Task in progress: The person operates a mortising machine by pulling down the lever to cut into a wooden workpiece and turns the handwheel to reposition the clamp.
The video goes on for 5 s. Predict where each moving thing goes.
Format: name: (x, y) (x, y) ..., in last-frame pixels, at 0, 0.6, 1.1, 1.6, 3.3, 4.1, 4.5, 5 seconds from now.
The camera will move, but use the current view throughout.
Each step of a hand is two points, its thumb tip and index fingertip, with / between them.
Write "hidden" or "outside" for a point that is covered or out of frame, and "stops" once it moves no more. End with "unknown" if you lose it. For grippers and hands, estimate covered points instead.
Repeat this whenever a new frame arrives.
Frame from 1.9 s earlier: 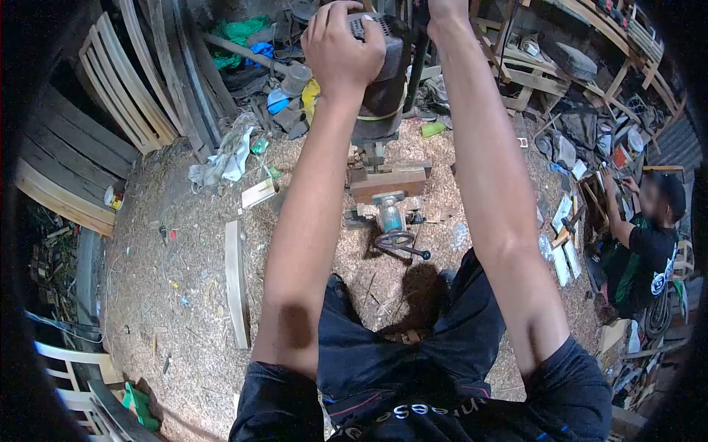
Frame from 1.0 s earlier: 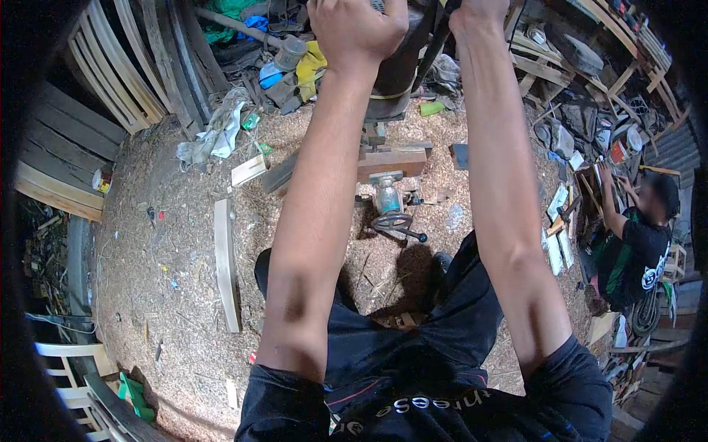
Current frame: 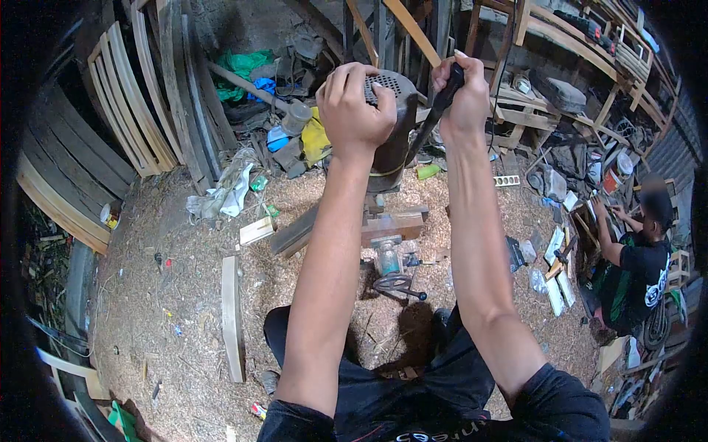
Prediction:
mortiser feed lever with black grip: (436, 110) (435, 127) (436, 144) (445, 167) (413, 117) (414, 111) (416, 99) (408, 53)
left hand: (376, 87)/(374, 75) (374, 87)/(374, 76) (377, 89)/(376, 81) (379, 92)/(381, 82) (364, 102)/(353, 84) (384, 289)/(379, 271) (382, 282)/(380, 268) (348, 79)/(343, 63)
right hand: (463, 55)/(443, 68) (468, 70)/(451, 87) (476, 96)/(455, 114) (480, 146)/(461, 162) (405, 29)/(417, 25) (427, 223)/(433, 214) (414, 17)/(420, 8) (407, 28)/(416, 20)

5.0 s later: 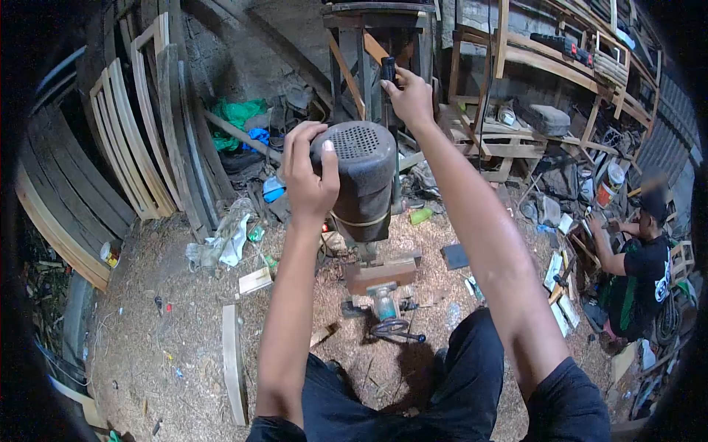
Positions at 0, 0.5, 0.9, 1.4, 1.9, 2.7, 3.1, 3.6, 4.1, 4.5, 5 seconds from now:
mortiser feed lever with black grip: (389, 105) (395, 174) (395, 174) (395, 174) (395, 174) (395, 174) (395, 174) (395, 174) (392, 111) (399, 140) (404, 166)
left hand: (327, 146)/(322, 130) (315, 195)/(310, 180) (375, 336)/(373, 322) (378, 340)/(374, 321) (377, 341)/(373, 322) (383, 344)/(372, 324) (350, 300)/(346, 287) (326, 140)/(320, 120) (342, 130)/(337, 117) (357, 138)/(353, 127) (357, 151)/(350, 137)
right hand: (385, 82)/(393, 72) (401, 126)/(410, 117) (408, 328)/(415, 323) (415, 341)/(420, 337) (420, 339)/(423, 338) (418, 345)/(423, 335) (426, 274)/(432, 258) (399, 100)/(412, 83) (369, 53)/(387, 62) (408, 49)/(392, 72) (424, 71)/(404, 88)

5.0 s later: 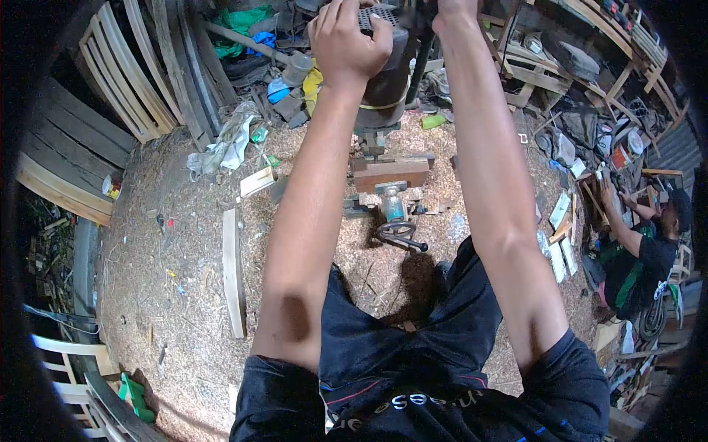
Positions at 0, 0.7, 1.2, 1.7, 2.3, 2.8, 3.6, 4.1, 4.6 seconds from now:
mortiser feed lever with black grip: (424, 53) (422, 61) (432, 65) (441, 79) (440, 111) (441, 132) (438, 135) (427, 87) (418, 56)
left hand: (375, 13)/(367, 1) (374, 16)/(369, 7) (373, 21)/(368, 10) (375, 25)/(374, 14) (375, 29)/(369, 17) (378, 33)/(372, 21) (377, 32)/(372, 22) unknown
right hand: outside outside outside/(453, 11) (483, 37)/(457, 51) (490, 105)/(468, 121) (485, 150)/(461, 163) (480, 152)/(457, 168) unknown

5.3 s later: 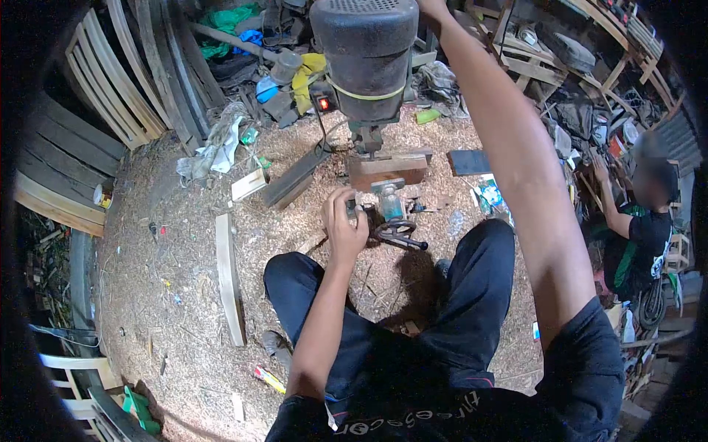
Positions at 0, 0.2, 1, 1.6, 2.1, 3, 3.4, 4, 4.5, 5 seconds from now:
mortiser feed lever with black grip: (418, 33) (405, 70) (405, 70) (405, 70) (405, 70) (405, 70) outside (420, 41) (424, 51) (425, 60)
left hand: (358, 208)/(353, 192) (367, 212)/(363, 199) (384, 244)/(379, 220) (385, 249)/(382, 223) (387, 247)/(378, 222) outside outside outside outside outside
right hand: outside (432, 62)/(438, 62) (412, 271)/(419, 252) (410, 268)/(417, 249) (416, 237)/(423, 228) outside outside outside outside outside

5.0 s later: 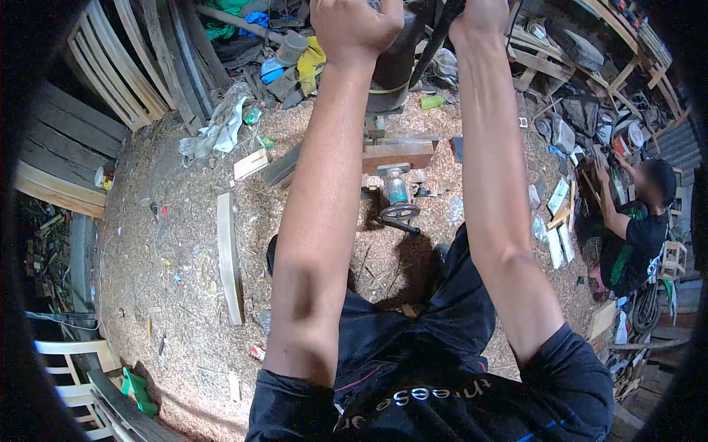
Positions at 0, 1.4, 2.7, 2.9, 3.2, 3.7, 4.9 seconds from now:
mortiser feed lever with black grip: (431, 46) (447, 65) (451, 96) (448, 70) (426, 40) outside (421, 56)
left hand: outside outside outside outside outside outside (392, 211)/(387, 200)
right hand: outside (506, 24)/(485, 35) (498, 95)/(471, 104) (498, 24)/(471, 45) outside outside (406, 225)/(418, 203)

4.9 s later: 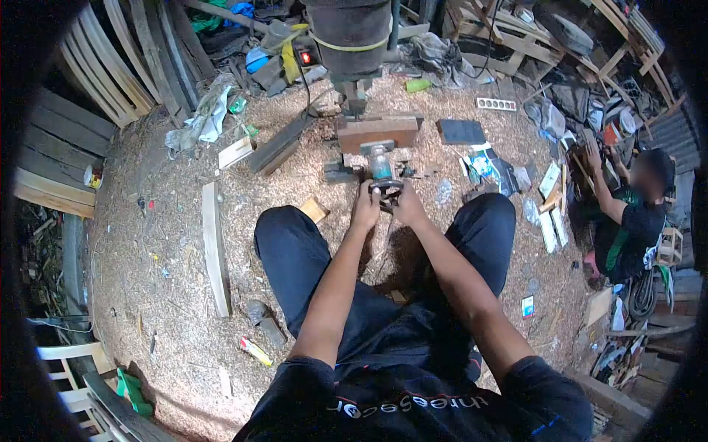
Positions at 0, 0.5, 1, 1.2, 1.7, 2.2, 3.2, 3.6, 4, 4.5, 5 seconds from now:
mortiser feed lever with black grip: (395, 22) (395, 22) (395, 22) (395, 22) (395, 22) outside (406, 9) (408, 5) outside (424, 17) (429, 52)
left hand: (376, 189)/(370, 179) (371, 209)/(359, 192) (367, 207)/(360, 191) (360, 189)/(356, 174) (345, 11)/outside outside outside outside outside outside outside
right hand: (391, 204)/(403, 182) (384, 228)/(386, 214) (392, 221)/(401, 208) (417, 180)/(422, 175) (422, 7)/outside outside outside outside outside outside (476, 20)/(456, 38)

